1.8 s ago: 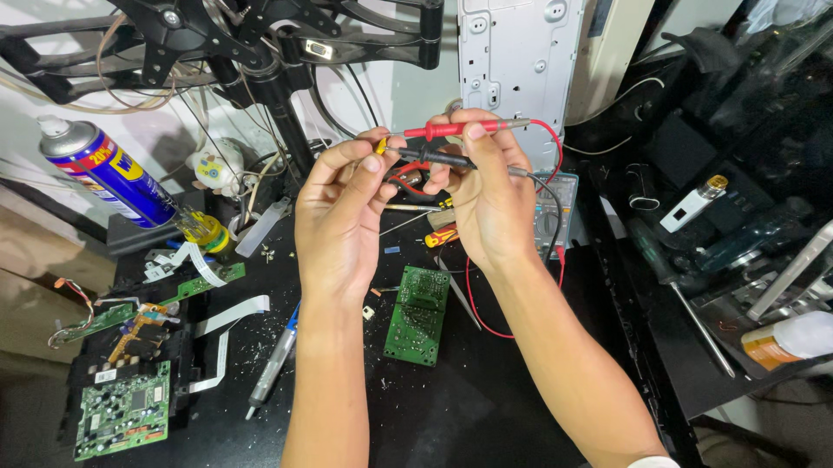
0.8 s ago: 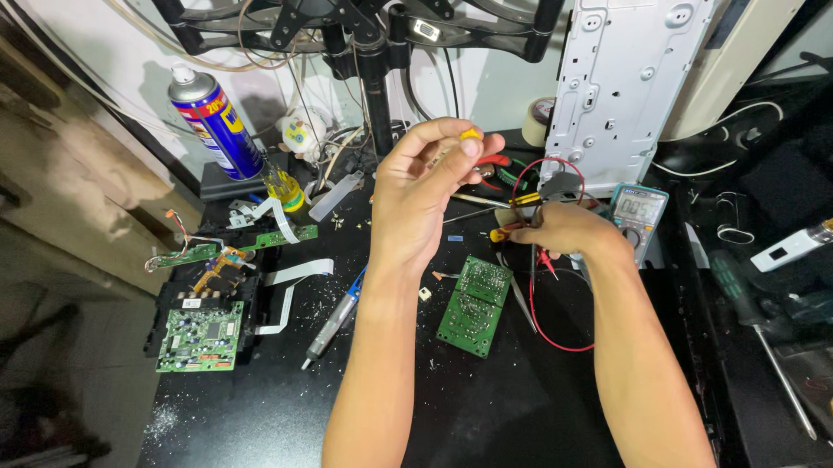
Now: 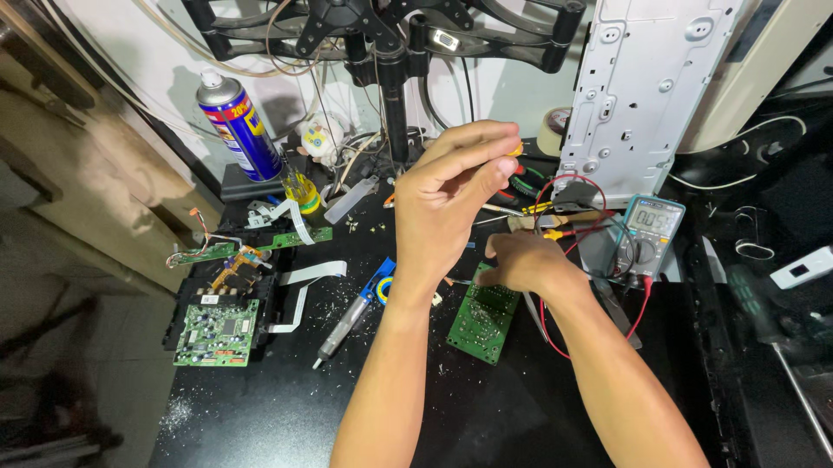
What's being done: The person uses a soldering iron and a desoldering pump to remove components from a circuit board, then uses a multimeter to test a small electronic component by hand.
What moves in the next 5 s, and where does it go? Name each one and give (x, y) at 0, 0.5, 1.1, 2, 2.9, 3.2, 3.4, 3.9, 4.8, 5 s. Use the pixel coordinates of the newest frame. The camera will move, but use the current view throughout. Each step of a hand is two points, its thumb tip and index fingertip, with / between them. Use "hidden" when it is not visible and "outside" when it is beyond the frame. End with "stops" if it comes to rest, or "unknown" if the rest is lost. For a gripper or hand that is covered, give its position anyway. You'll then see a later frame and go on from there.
small yellow disc capacitor: (517, 149) (504, 146) (502, 144) (629, 267) (618, 273) (628, 267) (625, 247) (633, 224) (648, 225) (646, 225)
circuit board with green underside and tan component side: (484, 315) (483, 313) (481, 271) (690, 213) (664, 213) (672, 206) (683, 209) (654, 208) stops
left hand: (507, 166)/(511, 139) (503, 162)/(502, 129) (496, 162)/(499, 133) (623, 273)/(651, 246) (604, 284)/(670, 241) (623, 275)/(690, 229) (617, 261)/(652, 214) (626, 235)/(629, 210) (640, 233)/(645, 214) (640, 233)/(641, 213)
right hand: (479, 283)/(497, 255) (484, 282)/(498, 265) (498, 248)/(494, 230) (684, 168)/(648, 145) (664, 168)/(624, 141) (667, 166)/(631, 140) (676, 166)/(643, 140) (645, 165)/(611, 140) (637, 168)/(600, 142) (635, 167)/(602, 142)

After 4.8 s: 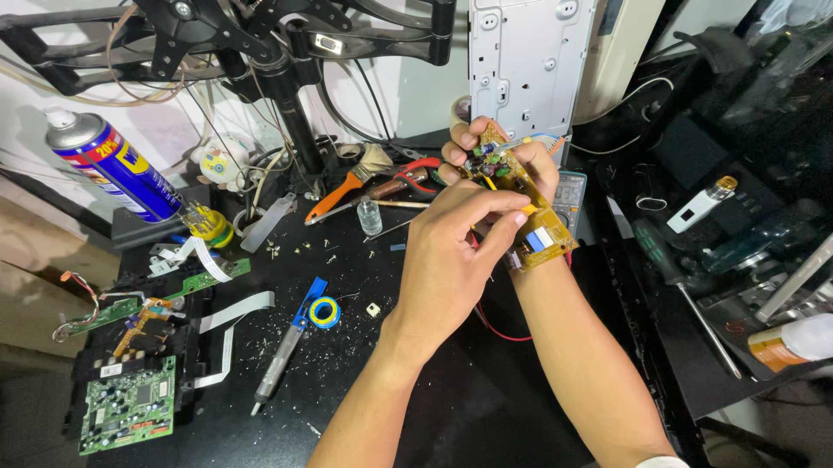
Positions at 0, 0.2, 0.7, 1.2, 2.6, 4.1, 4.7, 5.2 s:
small yellow disc capacitor: (528, 209) (528, 210) (526, 209) (518, 206) (353, 161) (380, 174) (371, 179) (369, 179)
circuit board with green underside and tan component side: (518, 196) (518, 196) (515, 195) (513, 195) (430, 275) stops
left hand: (524, 218)/(524, 199) (524, 218)/(521, 198) (522, 218)/(519, 200) (517, 215)/(512, 197) (350, 162)/(351, 146) (380, 184)/(382, 164) (370, 188)/(372, 167) (368, 187)/(370, 166)
right hand: (517, 152)/(479, 132) (516, 151)/(481, 132) (513, 150)/(477, 132) (515, 145)/(479, 128) (401, 231)/(398, 218) (570, 193)/(578, 170) (569, 200)/(577, 170) (569, 195)/(584, 172)

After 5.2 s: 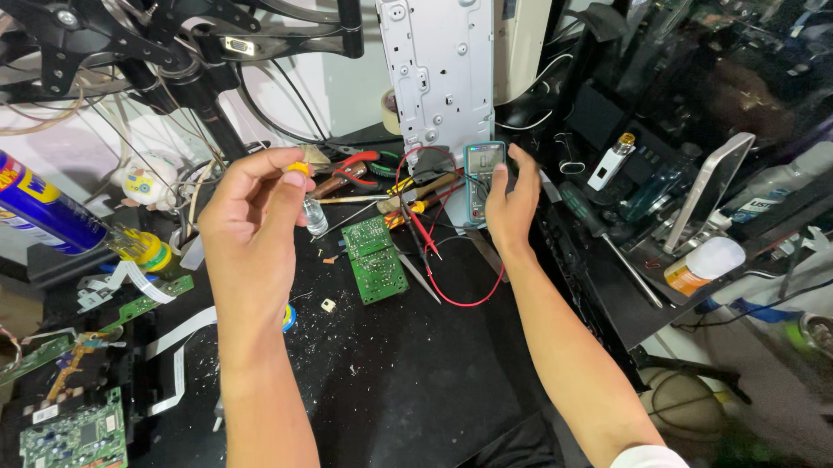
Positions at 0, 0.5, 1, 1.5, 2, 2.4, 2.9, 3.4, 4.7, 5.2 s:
small yellow disc capacitor: (298, 168) (286, 166) (289, 165) (295, 173) (282, 166) (280, 167) (292, 168) (295, 174) (301, 175) (286, 169)
red and black multimeter probes: (420, 231) (413, 226) (342, 157) (319, 133) (333, 133) (321, 135) (301, 139) (311, 142) (344, 134) (334, 136)
left hand: (298, 176)/(297, 156) (285, 174)/(287, 155) (291, 172)/(298, 153) (295, 174)/(308, 163) (280, 167)/(286, 152) (275, 168)/(287, 156) (278, 170)/(291, 157) (281, 177)/(299, 162) stops
right hand: (500, 169)/(511, 146) (409, 238)/(417, 201) (386, 136)/(385, 128) (331, 134)/(338, 115) (341, 141)/(333, 103) (370, 126)/(351, 124) (382, 118)/(360, 110) (383, 117)/(359, 115) (379, 119)/(355, 125) (373, 126)/(356, 118)

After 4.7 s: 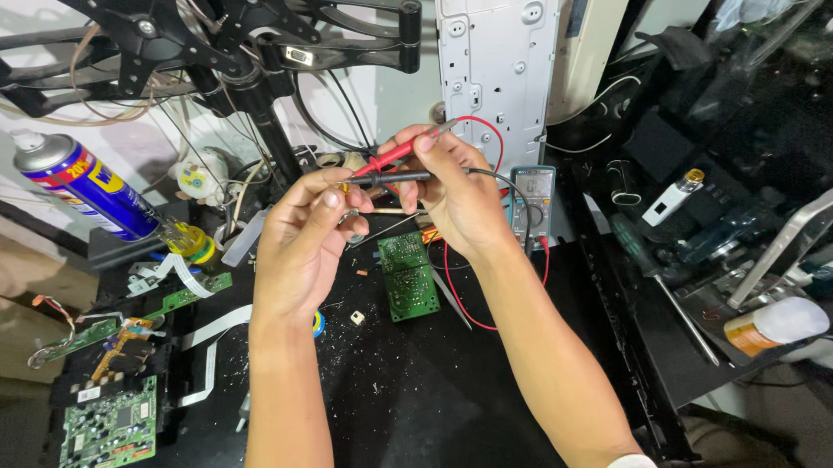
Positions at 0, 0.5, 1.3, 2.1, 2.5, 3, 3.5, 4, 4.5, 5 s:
small yellow disc capacitor: (344, 189) (329, 181) (334, 187) (329, 182) (324, 176) (322, 176) (309, 174) (294, 172) (278, 170) (315, 174)
red and black multimeter probes: (394, 166) (376, 168) (373, 171) (380, 169) (391, 165) (390, 166) (404, 151) (453, 232) (445, 260) (418, 273)
left hand: (332, 192)/(348, 179) (326, 191)/(330, 168) (328, 198)/(336, 176) (323, 191)/(330, 172) (315, 183)/(324, 168) (313, 184)/(321, 167) (308, 177)/(310, 171) (255, 178)/(261, 168) (259, 175)/(275, 152) (305, 185)/(305, 155)
right hand: (425, 138)/(401, 142) (419, 145)/(402, 135) (415, 153)/(398, 135) (410, 154)/(395, 138) (405, 153)/(388, 136) (403, 155)/(387, 137) (459, 118)/(440, 107) (455, 202)/(465, 221) (455, 232)/(470, 225) (495, 195)/(496, 186)

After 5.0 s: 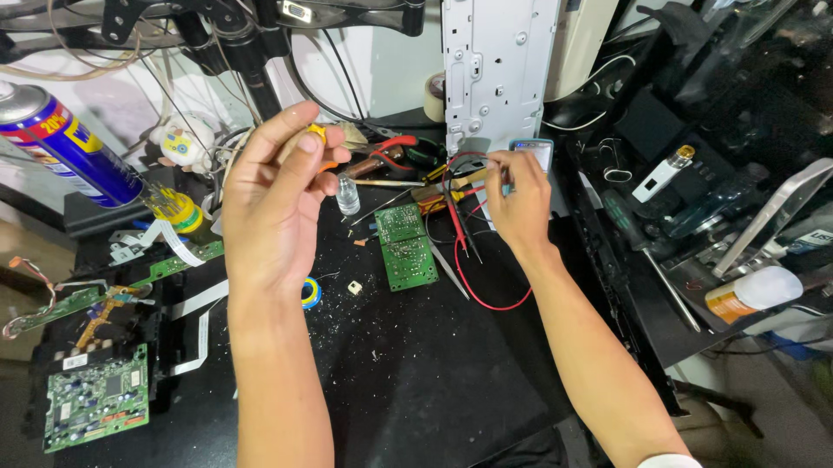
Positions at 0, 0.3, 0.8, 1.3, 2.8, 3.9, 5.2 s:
small yellow disc capacitor: (316, 131) (329, 140) (345, 147) (374, 139) (352, 131) (350, 132) hidden
circuit board with green underside and tan component side: (406, 246) (406, 246) (397, 246) (408, 139) (342, 128) (340, 107) (348, 89)
left hand: (307, 142)/(305, 112) (328, 147)/(331, 132) (346, 159)/(348, 129) (373, 154)/(371, 126) (353, 143)/(343, 129) (350, 146)/(337, 134) (346, 151)/(340, 137)
right hand: (492, 166)/(493, 156) (408, 216)/(410, 204) (380, 292)/(397, 237) (466, 134)/(405, 126) (397, 135)/(359, 124) (384, 156)/(366, 111) (356, 184)/(355, 104)

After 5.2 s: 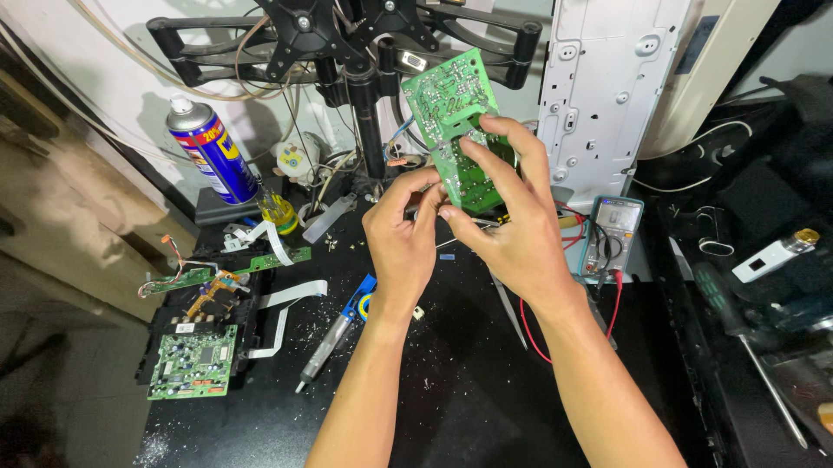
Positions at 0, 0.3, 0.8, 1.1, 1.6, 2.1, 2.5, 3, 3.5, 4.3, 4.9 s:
circuit board with green underside and tan component side: (463, 134) (465, 132) (460, 139) (454, 144) (441, 149) (437, 166) stops
right hand: (448, 216)/(465, 146) (449, 212)/(466, 145) (456, 202)/(466, 171) (456, 201)/(461, 171) (460, 192)/(456, 171) (464, 193)/(457, 175) (465, 192)/(459, 178) (478, 184)/(461, 172) (489, 174)/(463, 164) stops

